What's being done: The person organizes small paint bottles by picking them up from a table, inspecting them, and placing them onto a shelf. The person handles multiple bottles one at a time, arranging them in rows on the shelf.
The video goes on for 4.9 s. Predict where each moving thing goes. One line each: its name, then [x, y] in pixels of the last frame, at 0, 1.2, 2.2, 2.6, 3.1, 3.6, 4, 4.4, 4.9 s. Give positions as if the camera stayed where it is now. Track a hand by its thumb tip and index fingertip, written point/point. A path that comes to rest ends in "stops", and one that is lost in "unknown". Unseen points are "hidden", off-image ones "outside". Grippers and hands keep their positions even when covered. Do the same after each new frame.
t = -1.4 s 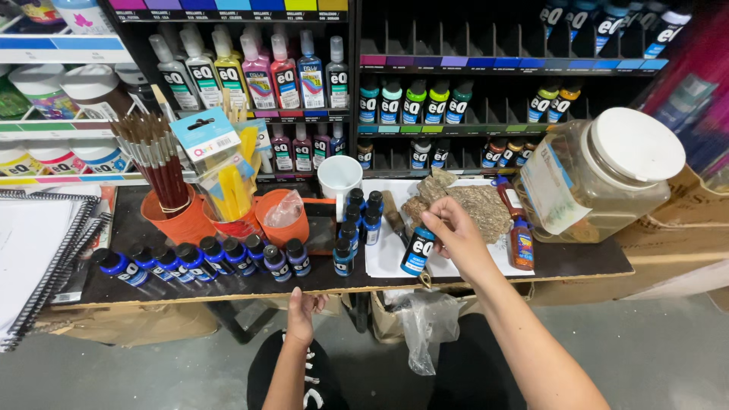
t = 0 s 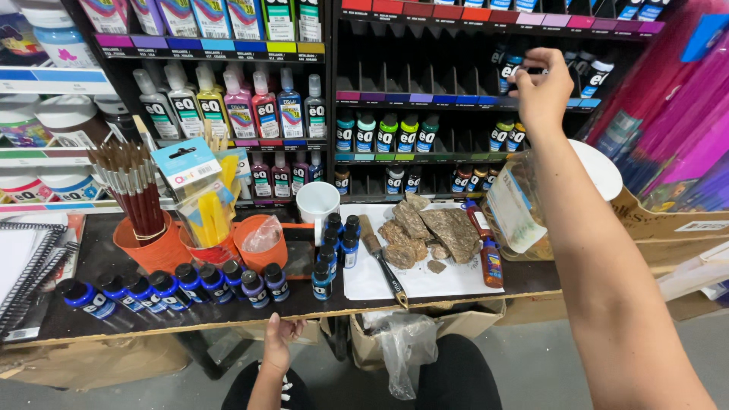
teal paint bottle: [321, 282] [370, 283] [492, 146] [551, 66] [527, 67] [504, 76] [516, 80] stops
left hand: [276, 311]/[305, 322] [274, 319]/[302, 324] [273, 316]/[302, 330] [272, 313]/[303, 321] [272, 311]/[303, 324] [271, 319]/[294, 333] [270, 318]/[304, 333] [277, 322]/[306, 335] [271, 363]/[278, 375]
right hand: [521, 70]/[528, 54] [377, 255]/[378, 254] [477, 152]/[496, 133] [530, 74]/[553, 54] [513, 70]/[540, 52] [499, 74]/[522, 61] [507, 71]/[540, 51] [334, 285]/[333, 260] [390, 330]/[387, 313]

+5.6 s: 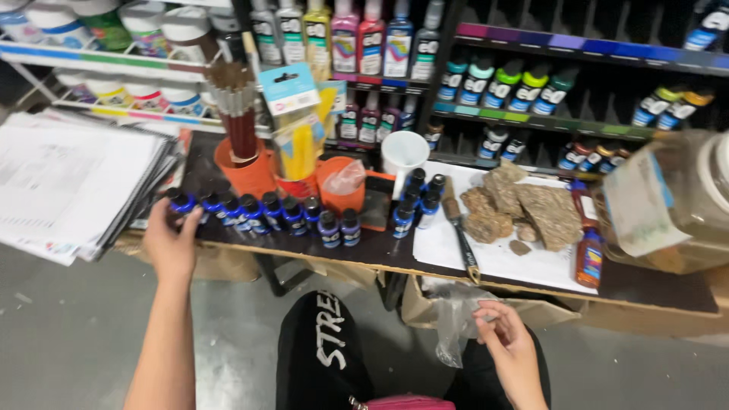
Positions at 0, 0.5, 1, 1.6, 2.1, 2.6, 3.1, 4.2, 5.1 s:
dark blue paint bottle: [182, 206] [348, 290] [449, 337] [458, 337] [536, 264] [655, 11] [618, 7] hidden hidden
left hand: [198, 210]/[172, 199] [353, 306]/[332, 276] [459, 368]/[442, 315] [466, 380]/[442, 323] [356, 269]/[374, 286] [350, 252]/[374, 279] [350, 247]/[361, 272] [275, 283]/[270, 305] [177, 214]/[171, 191]
right hand: [482, 320]/[479, 305] [466, 318]/[455, 299] [461, 312]/[454, 304] [471, 305]/[459, 301] [532, 271]/[543, 250] [641, 28]/outside outside [490, 290]/[496, 268] [437, 304]/[428, 281]

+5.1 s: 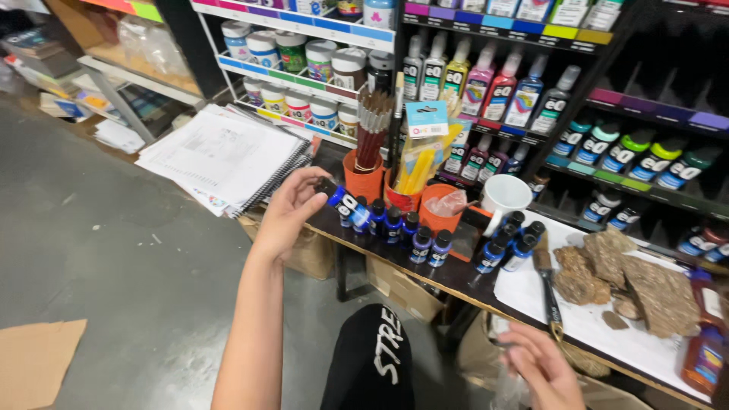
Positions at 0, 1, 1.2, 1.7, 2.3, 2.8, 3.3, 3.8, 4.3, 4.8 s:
dark blue paint bottle: [344, 202] [651, 279] outside outside outside outside outside stops
dark blue paint bottle: [345, 218] [345, 218] [345, 218] [345, 218] [345, 218] [345, 218] [343, 205] [399, 262] [686, 252] outside
left hand: [326, 195]/[327, 177] [428, 325]/[429, 338] [379, 253]/[397, 280] [376, 246]/[389, 246] [376, 250]/[397, 256] [385, 249]/[394, 271] [338, 214]/[335, 195] [401, 276]/[400, 250] [413, 303]/[421, 319] [381, 250]/[397, 274]
right hand: [515, 353]/[509, 328] [624, 290]/[647, 279] outside outside outside [725, 219]/[690, 211] outside/[615, 361] [542, 375]/[534, 351] [662, 260]/[693, 240] outside

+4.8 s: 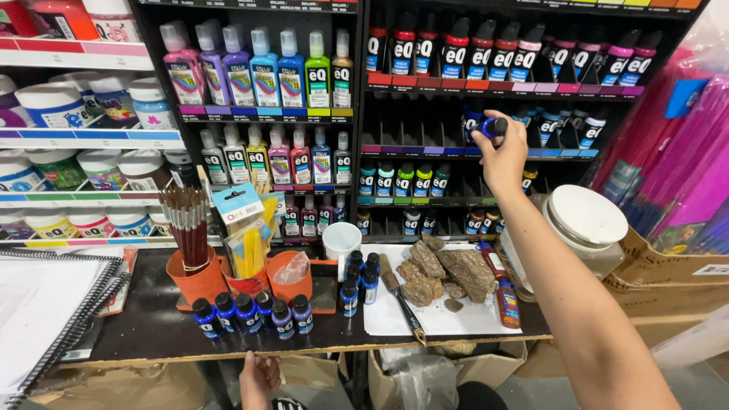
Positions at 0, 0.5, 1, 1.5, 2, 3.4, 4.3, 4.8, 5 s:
dark blue paint bottle: [490, 128] [478, 127] [476, 127] [474, 128] [472, 128] [472, 128] hidden hidden hidden
dark blue paint bottle: [206, 318] [206, 318] [206, 318] [201, 320] [301, 349] [497, 146] [460, 131] [464, 129] [465, 128]
left hand: [250, 346]/[277, 362] [250, 347]/[269, 354] [258, 345]/[266, 367] [207, 326]/[171, 308] [315, 359]/[276, 331] [197, 354]/[218, 371] [191, 365]/[220, 368] [200, 353]/[219, 377] [197, 356]/[203, 366]
right hand: [477, 133]/[484, 113] [468, 124]/[489, 115] [420, 252]/[428, 221] [462, 382]/[456, 363] [388, 387]/[380, 356] [486, 147]/[500, 132] [457, 131]/[472, 119] [408, 329]/[400, 311] [423, 375]/[414, 360]

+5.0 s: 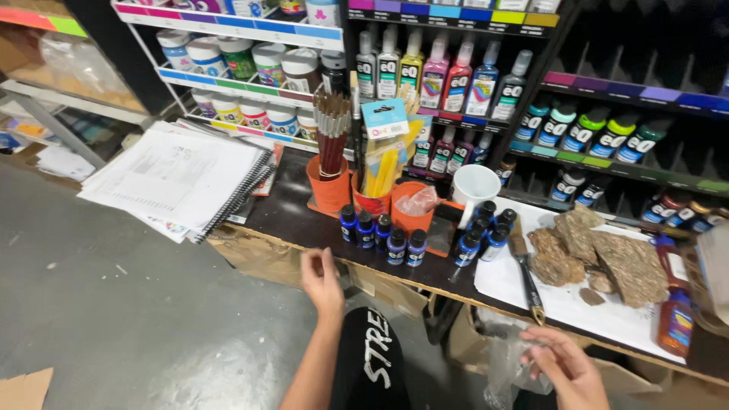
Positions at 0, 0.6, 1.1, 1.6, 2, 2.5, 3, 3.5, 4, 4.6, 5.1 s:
dark blue paint bottle: [349, 224] [339, 229] [497, 303] [695, 244] outside outside outside outside stops
dark blue paint bottle: [366, 230] [366, 230] [366, 230] [366, 230] [366, 230] [366, 230] [366, 230] [366, 230] [366, 230] [367, 228] [429, 289]
left hand: [325, 251]/[328, 260] [354, 245]/[333, 223] [500, 339]/[480, 297] [307, 225]/[293, 211] [319, 220]/[327, 202] [321, 218]/[321, 201] [317, 219]/[317, 196] [311, 220]/[311, 194] [318, 208]/[313, 195] [369, 228]/[369, 211] [426, 262]/[430, 250]
right hand: [535, 350]/[528, 331] [537, 354]/[521, 342] [503, 305]/[485, 284] outside/[680, 232] outside outside outside [606, 152]/[630, 111] [446, 290]/[446, 271] [472, 342]/[459, 326] [454, 307]/[441, 283]

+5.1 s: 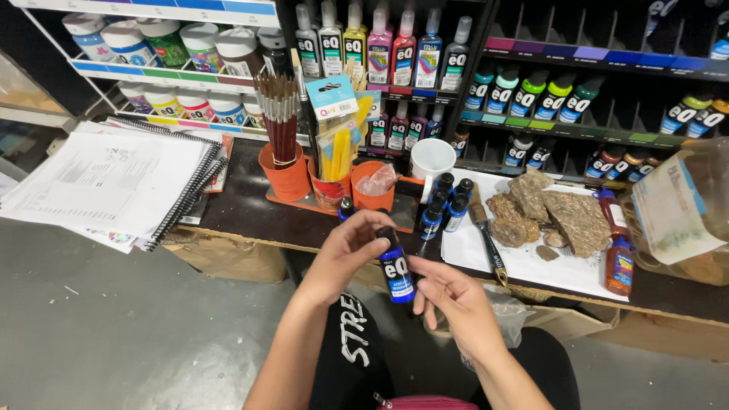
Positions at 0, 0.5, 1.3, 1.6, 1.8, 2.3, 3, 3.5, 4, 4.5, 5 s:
dark blue paint bottle: [395, 268] [540, 206] [678, 28] [677, 28] [662, 32] [680, 33] stops
dark blue paint bottle: [346, 210] [346, 210] [346, 210] [346, 210] [346, 210] [346, 210] [325, 228] [434, 307] [712, 49] [696, 16] [686, 36]
left hand: [389, 242]/[392, 229] [253, 223]/[254, 215] [272, 217]/[263, 186] [277, 217]/[266, 187] [278, 217]/[265, 186] [273, 207]/[262, 198] [317, 228]/[317, 213] [418, 282]/[429, 265] [358, 332]/[365, 315] [361, 347]/[366, 327] [365, 345]/[373, 331]
right hand: [422, 282]/[407, 260] [534, 211]/[532, 199] [663, 27]/[694, 24] [667, 31]/[696, 14] [649, 28]/[690, 30] [430, 283]/[430, 253] [436, 342]/[424, 327] [426, 314]/[417, 301] [673, 54]/[692, 58] [652, 29]/[709, 19] [595, 150]/[637, 115]

